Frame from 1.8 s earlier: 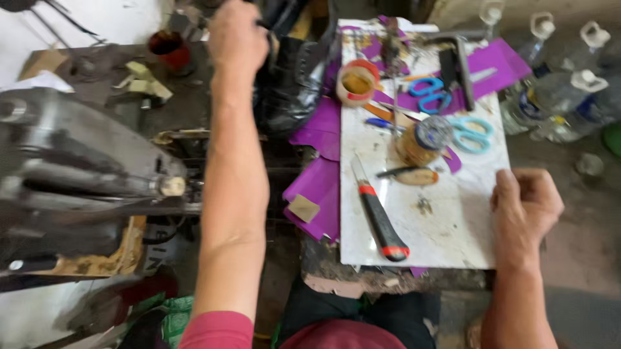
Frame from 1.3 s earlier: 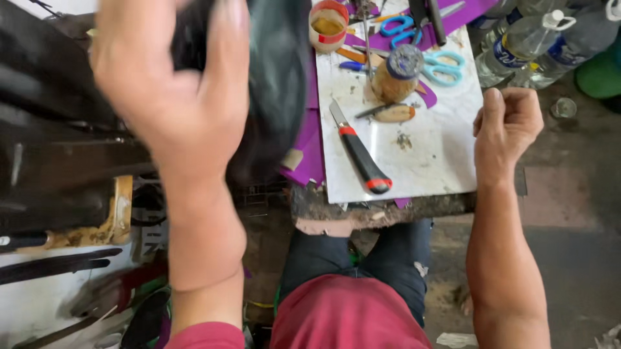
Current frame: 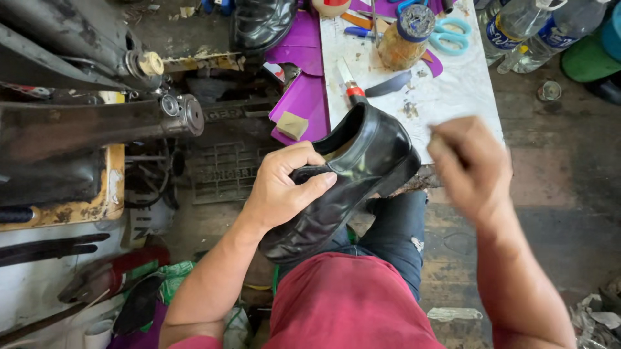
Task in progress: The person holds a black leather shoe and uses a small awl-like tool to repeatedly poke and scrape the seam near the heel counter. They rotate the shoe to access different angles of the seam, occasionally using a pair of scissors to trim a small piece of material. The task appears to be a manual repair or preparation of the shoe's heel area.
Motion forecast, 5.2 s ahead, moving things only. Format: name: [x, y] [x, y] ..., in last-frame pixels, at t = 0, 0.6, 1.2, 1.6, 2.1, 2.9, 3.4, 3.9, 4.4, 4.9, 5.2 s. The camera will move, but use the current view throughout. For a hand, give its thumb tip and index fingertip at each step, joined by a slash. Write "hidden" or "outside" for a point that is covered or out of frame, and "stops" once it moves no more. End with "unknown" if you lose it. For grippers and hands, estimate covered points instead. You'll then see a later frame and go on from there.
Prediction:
black leather shoe: [344, 184] [331, 186] [331, 187] [331, 184] [328, 184] [327, 183] [325, 182] [323, 185] [329, 185] stops
wooden-handled awl: [446, 145] [377, 171] [373, 168] [371, 165] [370, 165] [382, 151] [375, 160] [360, 159] [393, 169] [360, 161] [415, 146]
left hand: [333, 175]/[324, 178] [335, 173]/[328, 169] [336, 173]/[329, 168] [335, 169]/[329, 164] [334, 169]/[328, 164] [330, 166]/[326, 161] [329, 166]/[325, 161] [333, 170]/[326, 164] [333, 169]/[330, 157] [338, 173]/[335, 160] [336, 170]/[336, 153]
right hand: [427, 144]/[427, 130] [370, 170]/[365, 155] [368, 167]/[362, 157] [366, 162]/[363, 154] [364, 162]/[362, 153] [380, 147]/[373, 134] [367, 154]/[367, 140] [352, 153]/[361, 156] [386, 170]/[381, 165] [359, 159]/[365, 159] [395, 137]/[398, 131]

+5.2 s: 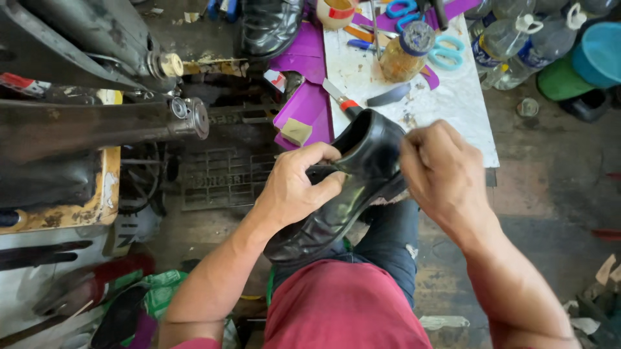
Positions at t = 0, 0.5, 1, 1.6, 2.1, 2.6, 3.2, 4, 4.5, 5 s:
wooden-handled awl: [422, 153] [396, 176] [386, 170] [384, 166] [384, 164] [385, 163] [411, 159] [382, 165] [386, 167] [391, 171]
left hand: [346, 174]/[346, 159] [351, 166]/[362, 151] [352, 166]/[364, 151] [352, 164]/[362, 152] [352, 164]/[362, 152] [352, 163]/[361, 152] [350, 159]/[359, 150] [356, 173]/[364, 158] [350, 169]/[365, 161] [354, 167]/[369, 149]
right hand: [403, 144]/[406, 139] [384, 174]/[389, 160] [376, 161]/[379, 155] [378, 156]/[376, 155] [379, 155]/[378, 154] [380, 153]/[378, 152] [402, 144]/[402, 140] [393, 157]/[393, 156] [468, 132]/[461, 116] [382, 167]/[383, 155]

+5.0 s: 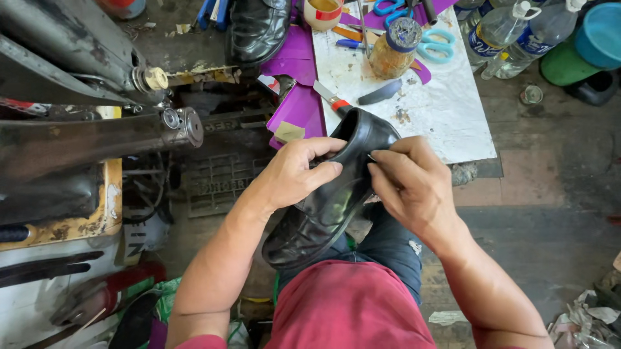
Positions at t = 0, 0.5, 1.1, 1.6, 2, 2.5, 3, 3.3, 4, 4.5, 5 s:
black leather shoe: [333, 190] [333, 187] [330, 188] [329, 189] [330, 189] [331, 192] [351, 184] [407, 186] [524, 176] [439, 143] [459, 135]
wooden-handled awl: [380, 168] [379, 181] [369, 167] [377, 162] [379, 164] [410, 181] [439, 197] [479, 205] [600, 190] [502, 117] [530, 181]
black and red utility knife: [343, 108] [343, 108] [343, 108] [343, 108] [343, 108] [343, 108] [343, 108] [343, 108] [351, 108] [341, 74] [341, 74]
left hand: [344, 166]/[358, 147] [343, 164]/[353, 149] [341, 164]/[352, 152] [341, 164]/[352, 152] [338, 165]/[351, 154] [341, 168]/[353, 153] [342, 161]/[349, 153] [392, 195]/[380, 184] [356, 141]/[382, 133] [400, 184]/[417, 107] [415, 175]/[419, 137]
right hand: [372, 164]/[371, 153] [364, 179]/[363, 166] [360, 161]/[360, 156] [368, 152]/[368, 146] [367, 156]/[367, 148] [380, 145]/[386, 153] [422, 191]/[417, 175] [434, 245]/[441, 172] [542, 213]/[553, 161] [485, 148]/[480, 105] [521, 185]/[522, 172]

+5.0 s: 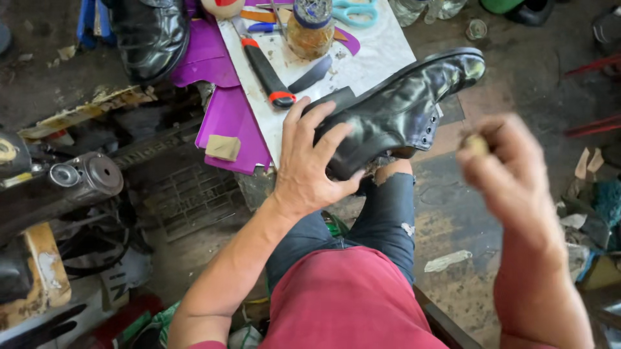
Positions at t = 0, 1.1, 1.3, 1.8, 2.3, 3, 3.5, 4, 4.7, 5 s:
black leather shoe: [393, 114] [383, 120] [382, 118] [379, 116] [382, 118] [364, 127] [363, 101] [375, 104] [386, 112] [386, 111]
wooden-handled awl: [475, 145] [401, 172] [397, 169] [398, 168] [399, 166] [440, 42] hidden hidden hidden hidden
light blue scissors: [347, 11] [347, 11] [347, 11] [347, 11] [347, 11] [347, 11] [348, 13] [405, 63] [511, 156] [471, 170]
left hand: [361, 165]/[351, 128] [368, 169]/[354, 140] [368, 170]/[354, 139] [363, 169]/[349, 137] [367, 168]/[352, 140] [349, 173]/[337, 133] [349, 143]/[341, 121] [362, 141]/[355, 129] [359, 123]/[350, 126] [359, 138]/[354, 131]
right hand: [467, 152]/[466, 137] [386, 163]/[388, 155] [383, 159]/[390, 155] [462, 154]/[456, 161] [384, 156]/[396, 152] [437, 44]/[460, 58] [367, 19]/[363, 6] unknown

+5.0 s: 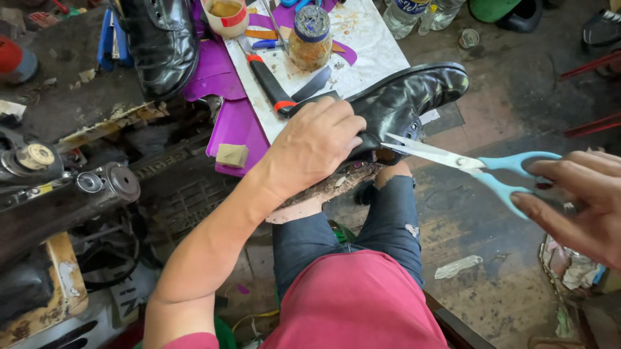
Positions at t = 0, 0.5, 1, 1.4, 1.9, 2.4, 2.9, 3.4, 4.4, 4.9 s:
black leather shoe: [383, 111] [383, 112] [385, 107] [379, 109] [361, 118] [383, 124] [387, 128] [382, 127] [376, 123] [375, 121]
wooden-handled awl: hidden hidden hidden hidden hidden hidden [407, 176] [399, 175] [397, 174] [395, 162]
light blue scissors: [468, 164] [444, 154] [457, 150] [501, 36] [350, 46] stops
left hand: [359, 138]/[354, 132] [354, 130]/[356, 133] [357, 121]/[350, 129] [348, 180]/[360, 153] [335, 182]/[311, 116] [375, 177]/[355, 125] [365, 186]/[350, 143] [362, 188]/[346, 140] [361, 182]/[340, 134] [362, 184]/[339, 133]
right hand: [515, 204]/[527, 170] [491, 180]/[497, 151] [509, 173]/[515, 153] [528, 82]/[550, 47] [360, 40]/[370, 32] [448, 129]/[443, 108] [393, 173]/[391, 161] [385, 172]/[383, 161] [380, 167]/[378, 157] [382, 153]/[383, 146]

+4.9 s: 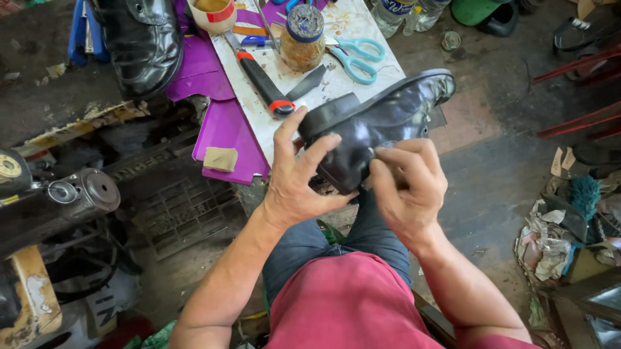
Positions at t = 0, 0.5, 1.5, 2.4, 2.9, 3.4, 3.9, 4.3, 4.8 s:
black leather shoe: [372, 127] [371, 127] [365, 121] stops
wooden-handled awl: [392, 170] [391, 178] [378, 168] [386, 175] [384, 175] [386, 171] stops
left hand: [357, 190]/[335, 139] [356, 188]/[333, 138] [353, 181]/[327, 134] [352, 181]/[325, 132] [356, 183]/[328, 135] [357, 181]/[323, 132] stops
right hand: [379, 160]/[380, 153] [376, 171]/[374, 163] [366, 160]/[368, 157] [368, 170]/[368, 165] [370, 171]/[365, 168] [371, 168]/[370, 163] [369, 170]/[368, 167] [368, 165]/[371, 166] [368, 169]/[372, 171]

